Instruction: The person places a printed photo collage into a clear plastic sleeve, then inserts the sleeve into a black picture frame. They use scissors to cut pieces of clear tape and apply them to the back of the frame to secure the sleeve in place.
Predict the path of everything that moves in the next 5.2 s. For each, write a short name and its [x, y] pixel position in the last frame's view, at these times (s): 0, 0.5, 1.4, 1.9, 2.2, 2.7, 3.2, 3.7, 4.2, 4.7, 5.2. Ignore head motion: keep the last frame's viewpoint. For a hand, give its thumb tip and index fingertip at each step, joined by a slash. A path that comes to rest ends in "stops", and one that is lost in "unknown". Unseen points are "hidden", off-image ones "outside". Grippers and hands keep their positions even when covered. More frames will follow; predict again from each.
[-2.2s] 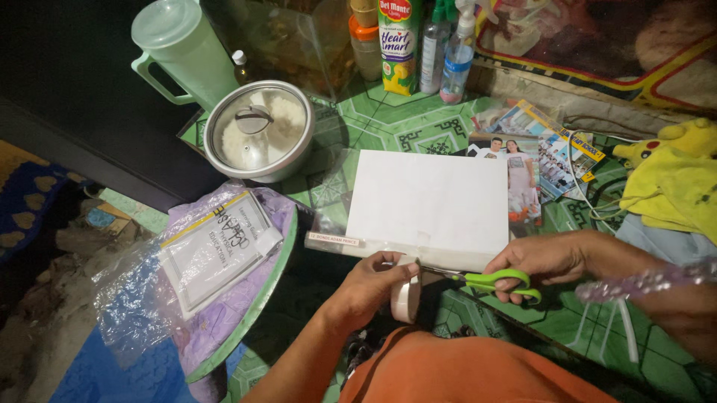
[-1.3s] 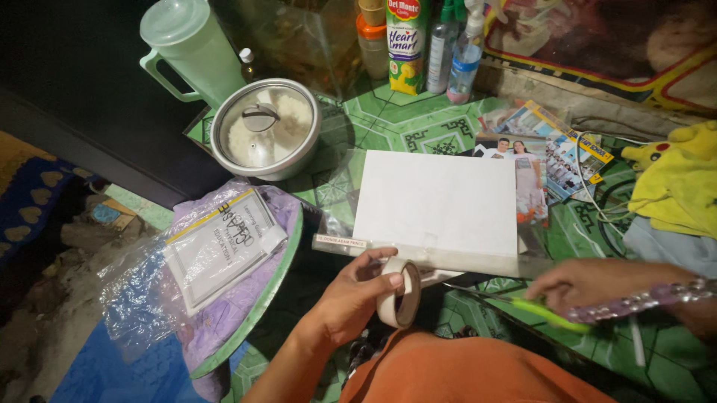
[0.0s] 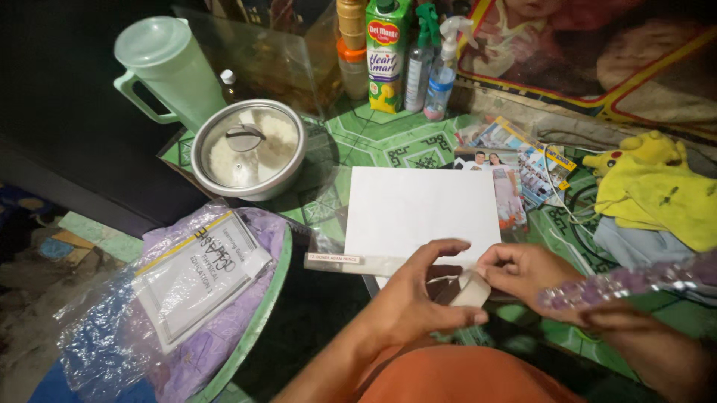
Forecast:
roll of clear tape: [466, 293] [490, 329] [516, 315] [523, 308] [513, 325] [525, 313] [524, 311] [497, 320] [446, 279] [441, 273] [443, 273]
photo collage in clear plastic sleeve: [422, 219] [422, 219] [419, 214] [418, 204] [415, 201] [410, 183] [407, 178] [403, 181] stops
left hand: [478, 319]/[463, 250] [486, 328]/[474, 325] [418, 275]/[416, 261] [450, 301]/[474, 270] [452, 308]/[471, 270] [464, 272]/[471, 243] [467, 273]/[478, 248] [471, 278]/[486, 253] [440, 285]/[442, 286] [449, 257]/[435, 273] [458, 256]/[439, 267]
right hand: [482, 273]/[476, 276] [525, 302]/[525, 316] [558, 305]/[554, 314] [548, 313]/[559, 319] [551, 317]/[555, 317] [552, 324]/[552, 315] [548, 319]/[555, 323] [527, 321]/[529, 321] [477, 258]/[481, 264] [450, 232]/[456, 232] [456, 229]/[462, 228]

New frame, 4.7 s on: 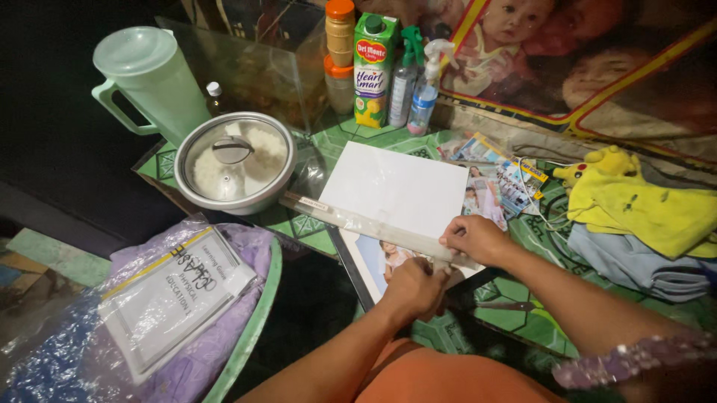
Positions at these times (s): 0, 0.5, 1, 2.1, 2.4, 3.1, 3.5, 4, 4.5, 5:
left hand: [446, 265]/[432, 282] [453, 264]/[434, 277] [453, 264]/[438, 278] [458, 267]/[454, 283] [447, 248]/[456, 265] [443, 253]/[461, 266] [451, 267]/[461, 273] [442, 259]/[453, 263] [445, 269]/[454, 279] [442, 263]/[450, 280]
right hand: [442, 242]/[448, 243] [447, 239]/[453, 239] [447, 239]/[452, 239] [445, 250]/[459, 243] [445, 248]/[460, 241] [555, 293]/[558, 288] [475, 249]/[475, 246] [451, 250]/[456, 247] [451, 252]/[457, 248] [551, 273]/[550, 275]

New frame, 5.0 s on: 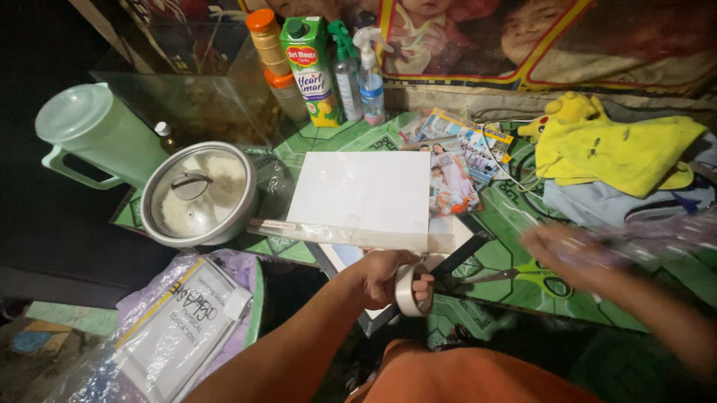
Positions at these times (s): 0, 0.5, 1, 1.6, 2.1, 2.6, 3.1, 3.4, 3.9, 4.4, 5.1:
roll of clear tape: [413, 290] [411, 292] [408, 291] [406, 296] [407, 297] [395, 307] [398, 309] [397, 313] [397, 313] [378, 318] [369, 317]
green-handled scissors: [518, 273] [534, 288] [491, 281] [460, 263] [455, 258] [496, 271] [467, 282] [462, 281] [449, 283] [489, 285] [525, 265]
left hand: [414, 256]/[425, 271] [416, 257]/[423, 271] [404, 257]/[421, 263] [410, 261]/[420, 274] [410, 264]/[422, 277] [402, 271]/[415, 277] [396, 273]/[414, 280] [394, 274]/[414, 282] [391, 276]/[410, 283] [379, 276]/[396, 283] [359, 275]/[383, 279]
right hand: [524, 243]/[525, 243] [561, 313]/[546, 285] [525, 282]/[510, 294] [488, 257]/[482, 277] [481, 252]/[483, 267] [527, 287]/[517, 279] [495, 288]/[492, 302] [492, 283]/[491, 301] [478, 283]/[467, 302] [516, 308]/[514, 304] [431, 249]/[429, 241]

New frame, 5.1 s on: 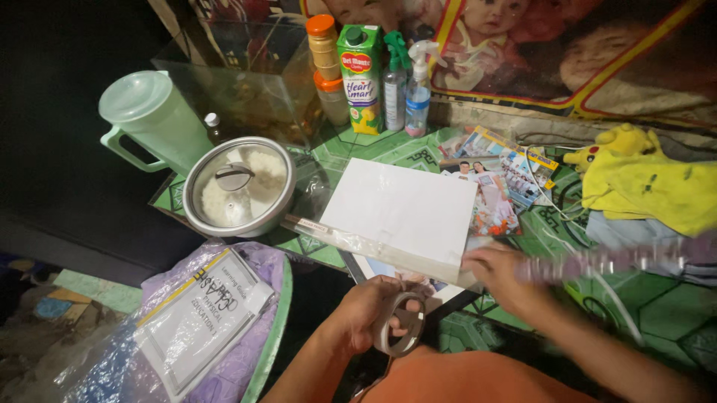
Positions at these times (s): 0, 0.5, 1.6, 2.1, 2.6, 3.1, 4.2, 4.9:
roll of clear tape: [400, 324] [398, 316] [385, 315] [378, 295] [381, 325] [386, 324] [387, 321] [386, 316]
photo collage in clear plastic sleeve: [398, 217] [396, 215] [429, 219] [427, 220] [436, 214] stops
left hand: [394, 281]/[418, 288] [395, 278]/[416, 283] [377, 275]/[388, 278] [385, 282]/[368, 261] [382, 285]/[374, 280] [386, 281]/[381, 280] [387, 281]/[386, 284] [385, 277]/[398, 284]
right hand: [468, 266]/[466, 257] [439, 289]/[444, 259] [402, 271]/[400, 263] [378, 255]/[381, 260] [384, 248]/[387, 251] [380, 254]/[385, 254] [378, 244]/[394, 239] [444, 141]/[441, 136]

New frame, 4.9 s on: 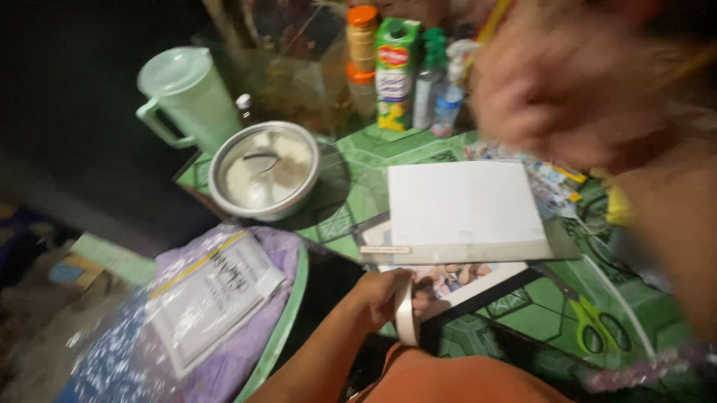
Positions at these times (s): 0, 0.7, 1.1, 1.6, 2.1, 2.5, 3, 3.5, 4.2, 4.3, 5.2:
roll of clear tape: [406, 310] [413, 302] [416, 306] [413, 308] [409, 310] [408, 309] [407, 311] [405, 313] [403, 320] [403, 320] [382, 325]
green-handled scissors: [578, 303] [578, 303] [578, 303] [610, 316] [506, 292] [462, 278] [450, 270] [451, 272] [449, 280] [449, 280] [573, 318]
left hand: [407, 271]/[419, 279] [412, 265]/[431, 275] [411, 267]/[433, 278] [407, 271]/[430, 281] [399, 273]/[423, 282] [399, 274]/[420, 279] [395, 272]/[417, 278] [397, 276]/[421, 279] [401, 276]/[424, 283] [400, 277]/[422, 285] [380, 286]/[395, 289]
right hand: [502, 133]/[497, 129] [581, 303]/[594, 282] [614, 344]/[626, 313] [610, 340]/[618, 316] [554, 298]/[520, 298] [486, 279]/[485, 289] [475, 277]/[475, 281] [473, 281]/[471, 286] [472, 289]/[460, 293] [472, 289]/[461, 291] [601, 333]/[578, 312]

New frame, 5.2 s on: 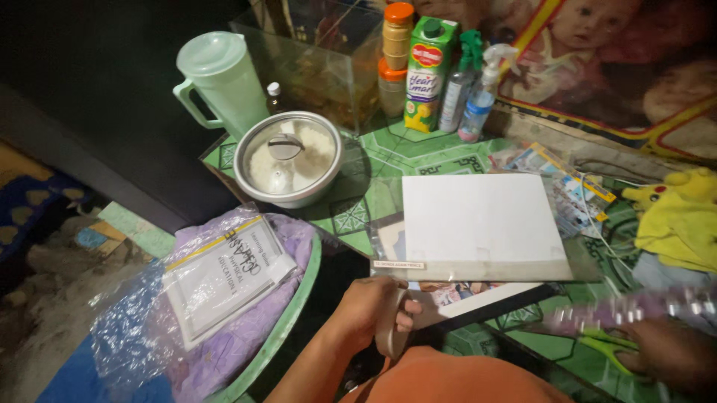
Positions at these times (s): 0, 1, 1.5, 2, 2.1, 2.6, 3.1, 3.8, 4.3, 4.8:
roll of clear tape: [391, 322] [380, 328] [392, 325] [401, 304] [385, 295] [404, 272] [400, 262] [388, 262] [378, 193] hidden
green-handled scissors: [588, 336] [595, 341] [601, 346] stops
photo collage in clear plastic sleeve: [482, 226] [481, 221] [483, 219] [471, 214] [476, 203] [534, 147] [537, 149] [541, 162] [663, 147] [674, 140]
left hand: [393, 283]/[407, 288] [382, 291]/[398, 293] [393, 285]/[409, 290] [411, 288]/[414, 284] [417, 302]/[422, 287] [434, 303]/[442, 286] [422, 290]/[433, 273] [414, 284]/[427, 253] [398, 204]/[410, 187] [396, 205]/[398, 171]
right hand: [615, 355]/[592, 331] [422, 285]/[437, 270] [468, 270]/[467, 265] [489, 256]/[478, 241] [500, 239]/[490, 226] [604, 96]/[590, 89] [622, 106]/[599, 106] [631, 128]/[610, 124] outside outside

